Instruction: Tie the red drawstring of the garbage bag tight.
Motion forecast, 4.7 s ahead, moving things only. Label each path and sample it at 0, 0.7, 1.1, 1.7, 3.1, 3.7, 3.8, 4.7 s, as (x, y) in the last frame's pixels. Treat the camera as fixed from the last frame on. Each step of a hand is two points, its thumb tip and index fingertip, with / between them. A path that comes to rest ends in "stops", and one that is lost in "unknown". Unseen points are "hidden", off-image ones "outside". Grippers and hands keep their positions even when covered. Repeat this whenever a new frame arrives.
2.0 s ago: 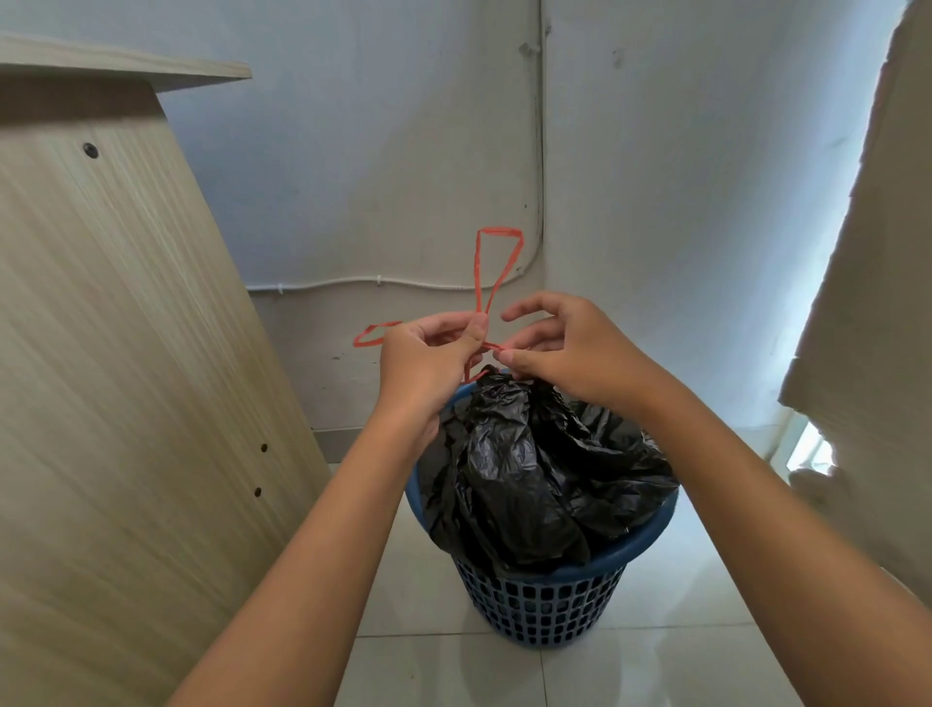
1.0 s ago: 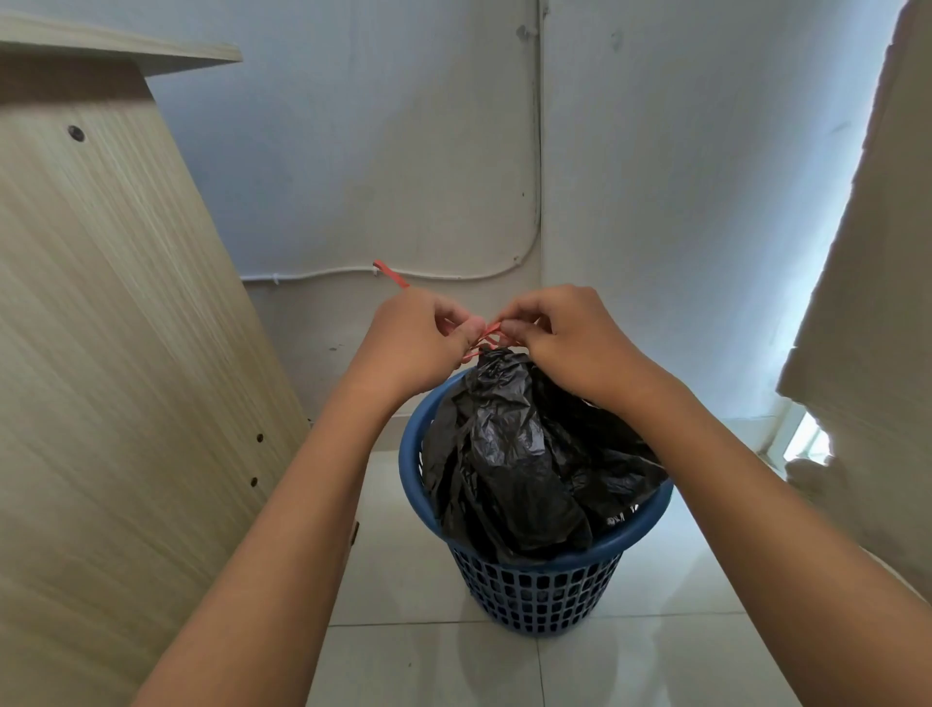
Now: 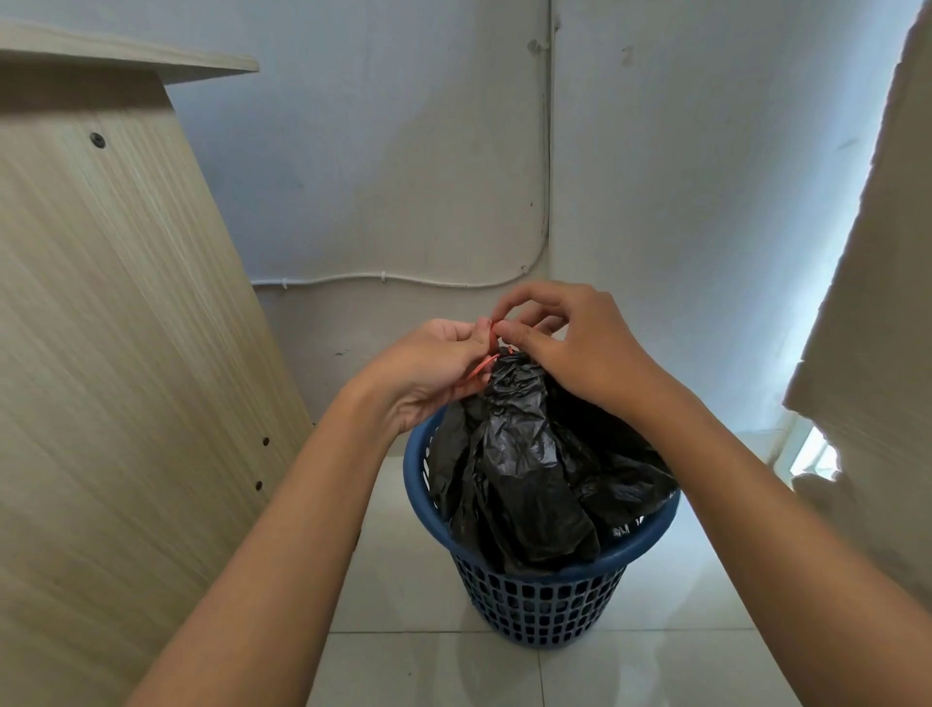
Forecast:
left hand: (493, 321)/(515, 344) (502, 330)/(519, 355) (509, 339)/(526, 362) (495, 331)/(515, 354) (491, 347)/(508, 346) (472, 289)/(485, 324) (470, 288)/(484, 327) (458, 300)/(480, 324)
right hand: (497, 329)/(491, 323) (525, 314)/(517, 304) (520, 307)/(516, 295) (502, 359)/(510, 331) (540, 266)/(521, 285) (517, 314)/(503, 333) (523, 306)/(502, 328) (460, 345)/(475, 344)

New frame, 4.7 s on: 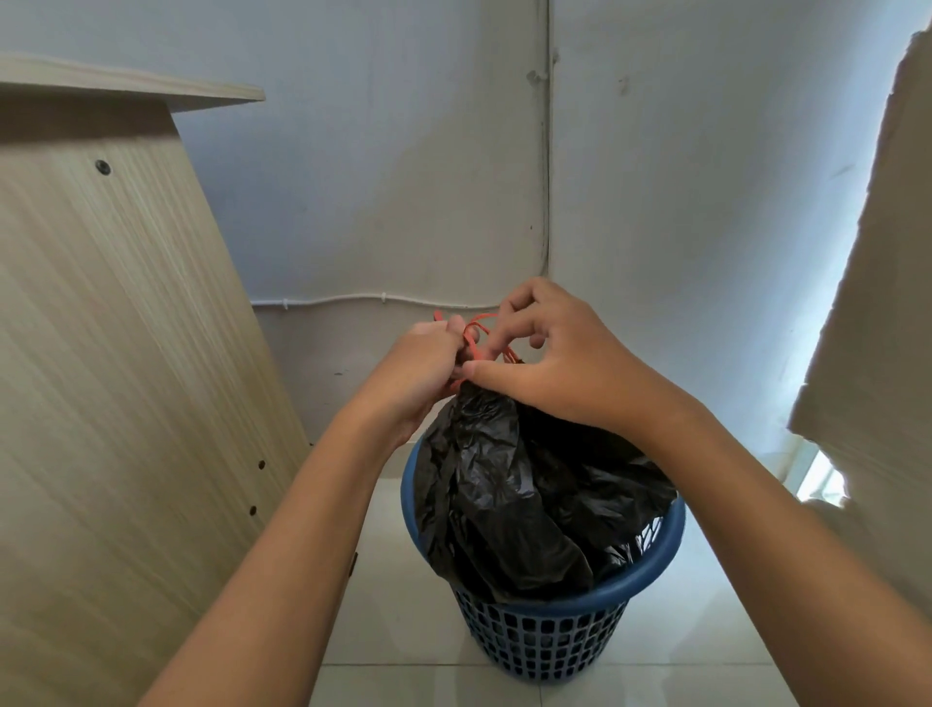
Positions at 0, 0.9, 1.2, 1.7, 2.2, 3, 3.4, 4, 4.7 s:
filled black garbage bag with red drawstring: (539, 490) (546, 488) (544, 474) (541, 453) (538, 457) (537, 501) (538, 486) (556, 479) (551, 465)
left hand: (458, 323)/(479, 348) (464, 340)/(470, 328) (465, 333)/(468, 336) (431, 319)/(434, 324) (402, 337)/(402, 344) (468, 360)/(482, 375) (416, 370)/(429, 329) (524, 372)/(487, 415) (531, 418)/(526, 368)
right hand: (459, 371)/(474, 369) (579, 309)/(585, 326) (568, 368)/(576, 342) (622, 305)/(619, 340) (656, 337)/(646, 357) (581, 335)/(576, 344) (597, 362)/(602, 366) (596, 310)/(603, 298) (553, 372)/(553, 370)

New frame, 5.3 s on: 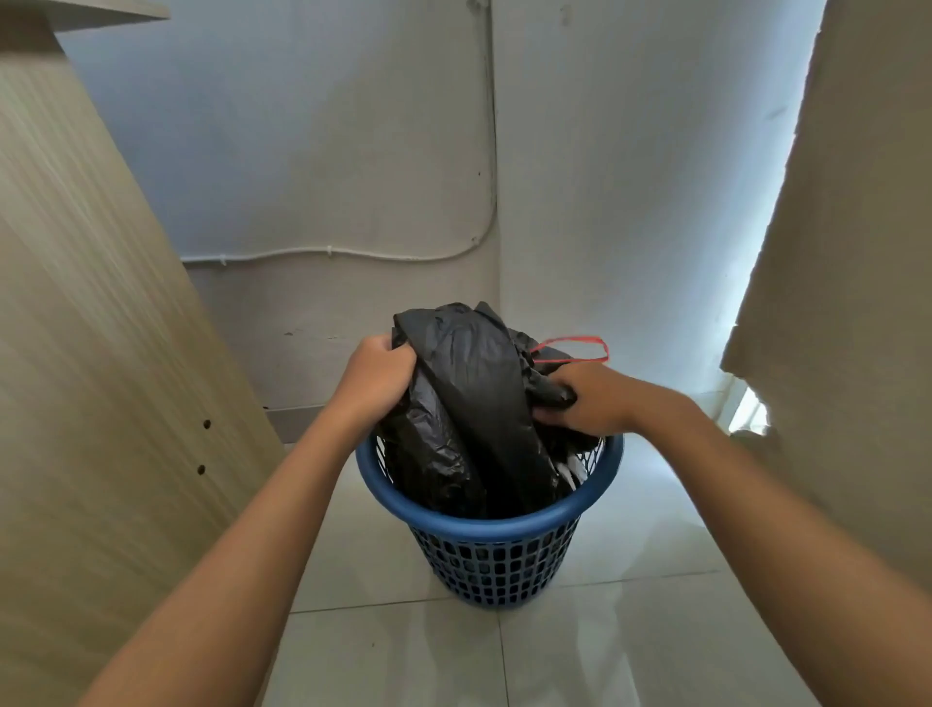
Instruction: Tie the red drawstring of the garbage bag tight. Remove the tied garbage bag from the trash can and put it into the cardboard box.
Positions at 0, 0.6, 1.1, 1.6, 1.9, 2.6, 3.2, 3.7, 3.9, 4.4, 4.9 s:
filled black garbage bag with red drawstring: (481, 414) (478, 409) (483, 421) (482, 436) (490, 447) (485, 456) (493, 445) (488, 423) (475, 401) (456, 285) outside
left hand: (413, 343)/(402, 361) (421, 319)/(438, 356) (411, 336)/(399, 339) (487, 366)/(474, 320) (529, 471)/(492, 374) (505, 442)/(484, 372) (474, 408)/(449, 412) (461, 362)/(467, 391) (452, 318)/(454, 348) (415, 142)/(406, 173) outside
right hand: (530, 421)/(537, 412) (520, 323)/(513, 351) (529, 280)/(526, 281) (513, 356)/(520, 395) (520, 353)/(512, 386) (519, 407)/(513, 407) (595, 405)/(606, 401) (560, 460)/(573, 450) (558, 453)/(570, 450) (560, 446)/(566, 441) outside

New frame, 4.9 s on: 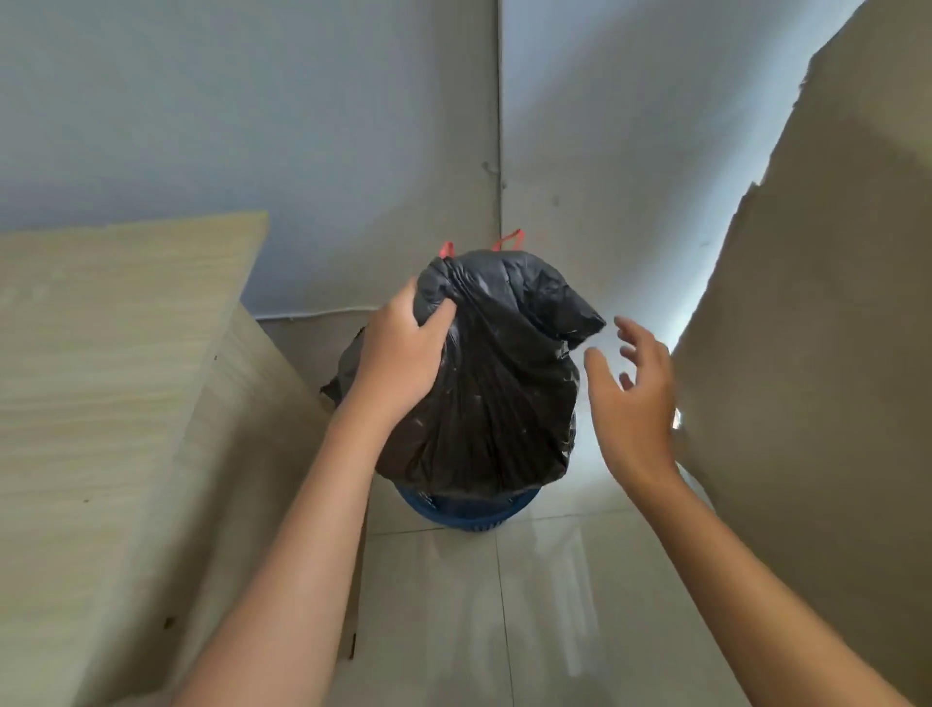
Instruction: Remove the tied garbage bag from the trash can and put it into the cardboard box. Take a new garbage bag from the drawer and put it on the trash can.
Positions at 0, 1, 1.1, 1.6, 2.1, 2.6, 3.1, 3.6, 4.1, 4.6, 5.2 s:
filled black garbage bag with red drawstring: (473, 376) hidden hidden hidden hidden hidden hidden outside outside outside outside

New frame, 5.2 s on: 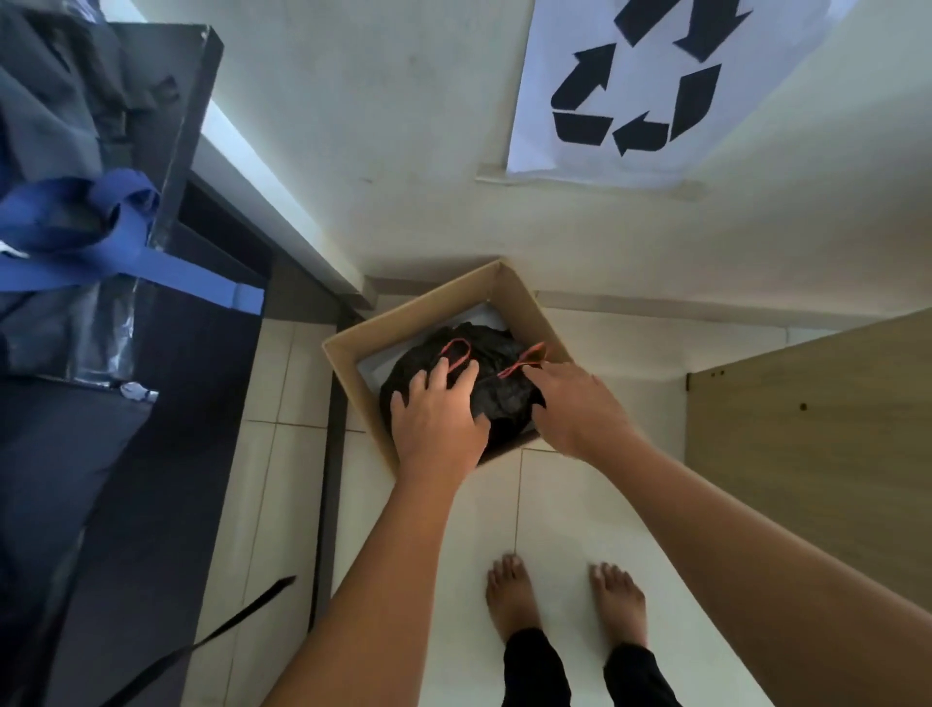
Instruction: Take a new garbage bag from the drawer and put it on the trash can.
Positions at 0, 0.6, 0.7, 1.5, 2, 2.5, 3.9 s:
filled black garbage bag with red drawstring: (463, 386) (513, 476) (513, 476) hidden hidden hidden hidden
left hand: (485, 410)/(471, 352) outside outside unknown
right hand: (536, 402)/(527, 361) outside unknown

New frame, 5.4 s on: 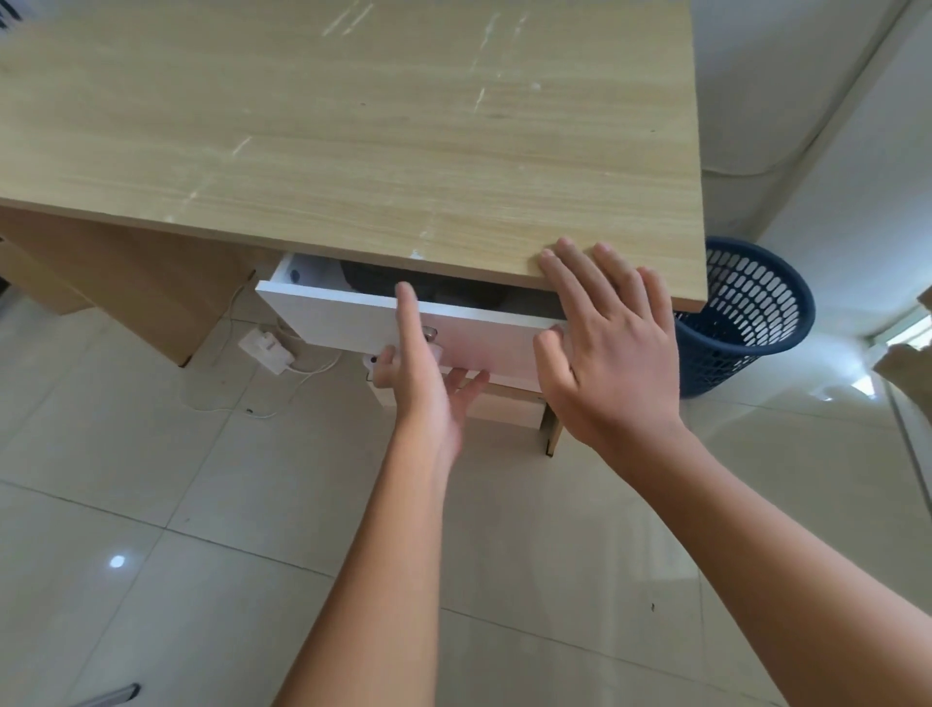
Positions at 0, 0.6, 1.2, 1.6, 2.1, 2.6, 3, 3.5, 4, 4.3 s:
folded new black garbage bag: (430, 286) (430, 286) (383, 333) (390, 277) (585, 146) (568, 145) (572, 130) (596, 133) hidden hidden
white desk drawer: (437, 316) (425, 365) (431, 378) (428, 396) (438, 338) (450, 304) (488, 287) (574, 247) (807, 138) (807, 138)
left hand: (417, 286)/(417, 327) (411, 391)/(374, 415) (371, 434)/(400, 419) (335, 446)/(386, 422) (350, 373)/(393, 358) (413, 329)/(435, 307) (407, 294)/(451, 273) (478, 320)/(470, 275) unknown
right hand: (553, 327)/(550, 255) (521, 365)/(517, 356) (430, 320)/(465, 341) (473, 268)/(468, 272) (623, 151)/(657, 133) (609, 160)/(624, 148) (617, 158)/(625, 147) (638, 158)/(642, 142) outside unknown

